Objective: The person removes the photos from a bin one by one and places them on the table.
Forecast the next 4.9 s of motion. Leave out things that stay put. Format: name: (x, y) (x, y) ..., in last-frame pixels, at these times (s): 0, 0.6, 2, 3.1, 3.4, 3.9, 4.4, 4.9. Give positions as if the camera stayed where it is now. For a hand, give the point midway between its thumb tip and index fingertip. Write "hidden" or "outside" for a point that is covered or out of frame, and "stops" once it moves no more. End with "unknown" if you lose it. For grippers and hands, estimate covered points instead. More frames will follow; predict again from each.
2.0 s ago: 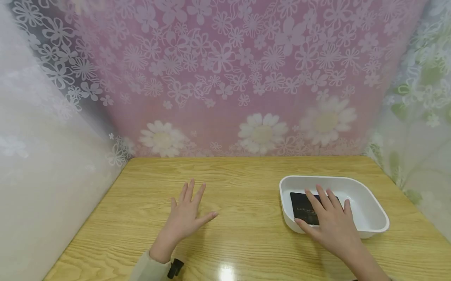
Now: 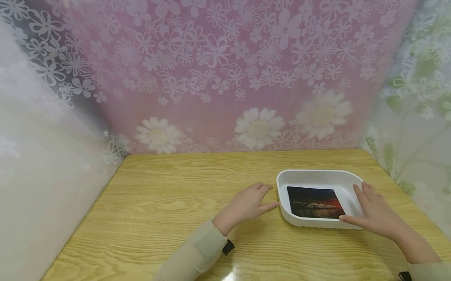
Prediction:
dark photo of a ship at sunset: (314, 203) (314, 203) (319, 202) (313, 177) (291, 166) (263, 172) (257, 176) (256, 188)
left hand: (281, 195) (313, 192) (315, 200) (299, 171) (276, 168) (251, 175) (248, 178) (248, 182)

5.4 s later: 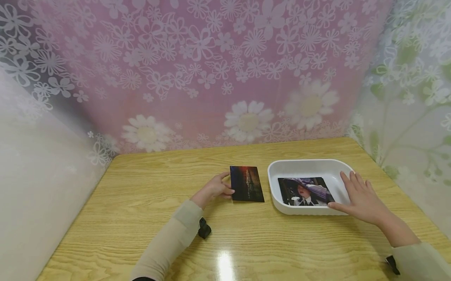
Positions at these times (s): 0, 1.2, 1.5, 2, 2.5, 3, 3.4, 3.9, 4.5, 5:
photo of a woman in a purple hat: (306, 192) (306, 192) (306, 192) (307, 192) (307, 192) (308, 191) (313, 190) (317, 190) (317, 186) (318, 190)
left hand: (236, 181) (288, 171) (306, 180) (305, 190) (303, 190) (303, 189) (305, 189) (308, 184) (309, 177) (310, 181)

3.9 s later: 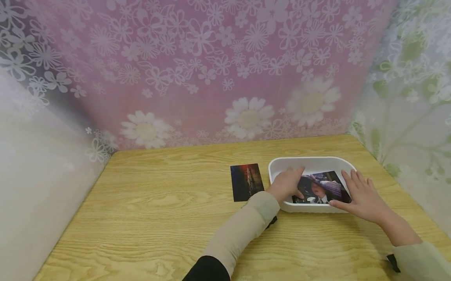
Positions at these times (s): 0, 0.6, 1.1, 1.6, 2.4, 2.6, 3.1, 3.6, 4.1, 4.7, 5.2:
photo of a woman in a purple hat: (318, 188) (319, 184) (319, 188) (320, 189) (298, 154) (285, 154) (245, 160) (221, 172) (210, 178) (211, 186) (210, 188)
left hand: (309, 182) (311, 175) (312, 179) (313, 181) (286, 155) (271, 154) (235, 167) (215, 179) (206, 183) (209, 188) (208, 191)

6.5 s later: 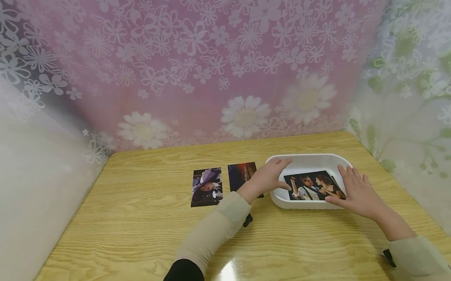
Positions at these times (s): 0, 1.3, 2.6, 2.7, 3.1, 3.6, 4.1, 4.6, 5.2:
photo of a dancing couple: (314, 187) (314, 187) (314, 186) (315, 187) (317, 186) (318, 186) (319, 186) (316, 176) (277, 141)
left hand: (297, 173) (304, 181) (303, 181) (303, 181) (307, 183) (310, 184) (310, 183) (307, 169) (265, 146)

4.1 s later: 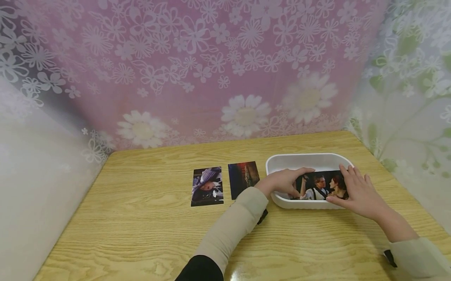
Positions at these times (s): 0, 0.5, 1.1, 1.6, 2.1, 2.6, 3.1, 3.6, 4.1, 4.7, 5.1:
photo of a dancing couple: (321, 186) (317, 176) (278, 140) (202, 159) (170, 179) (166, 188) stops
left hand: (311, 183) (308, 169) (266, 146) (196, 166) (164, 185) (155, 193) (158, 193) (231, 174) (289, 173) (307, 178) (304, 183)

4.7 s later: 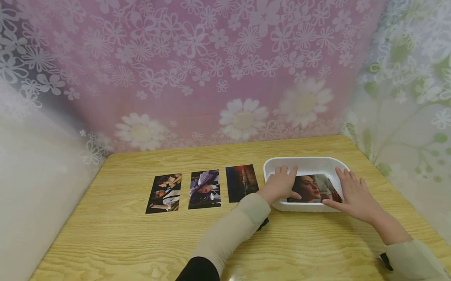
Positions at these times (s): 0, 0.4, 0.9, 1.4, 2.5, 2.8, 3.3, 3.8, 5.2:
close-up photo of a woman's face: (311, 188) (313, 189) (314, 186) (316, 187) (295, 158) (278, 160) (246, 195) (247, 220) (250, 232)
left hand: (304, 181) (301, 186) (302, 185) (306, 186) (284, 159) (266, 167) (236, 205) (234, 227) (244, 242)

